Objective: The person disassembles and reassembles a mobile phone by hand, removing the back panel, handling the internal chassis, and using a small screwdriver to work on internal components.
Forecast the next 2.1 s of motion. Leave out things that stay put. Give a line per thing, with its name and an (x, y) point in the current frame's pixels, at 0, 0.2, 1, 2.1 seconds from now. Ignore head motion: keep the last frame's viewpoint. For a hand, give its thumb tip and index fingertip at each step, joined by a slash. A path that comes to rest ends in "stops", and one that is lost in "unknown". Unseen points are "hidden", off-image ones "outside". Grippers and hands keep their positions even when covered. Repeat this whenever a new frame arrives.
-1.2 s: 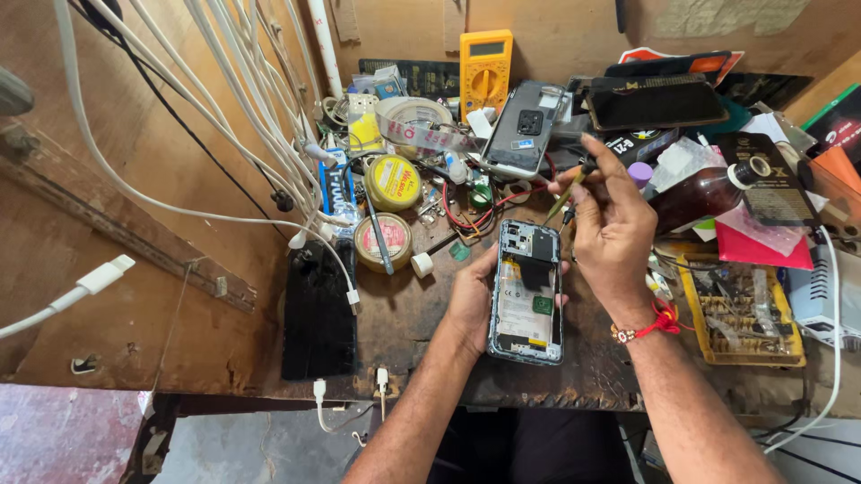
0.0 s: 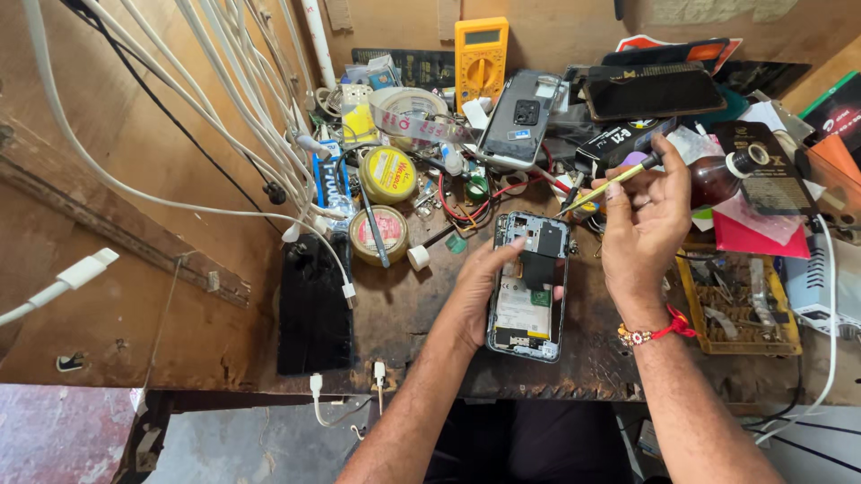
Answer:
small yellow screwdriver with black cap: (611, 184) (612, 187) (654, 189) (606, 280)
right hand: (612, 182)/(654, 137) (616, 184)/(661, 142) (658, 189)/(705, 160) (601, 263)/(622, 230)

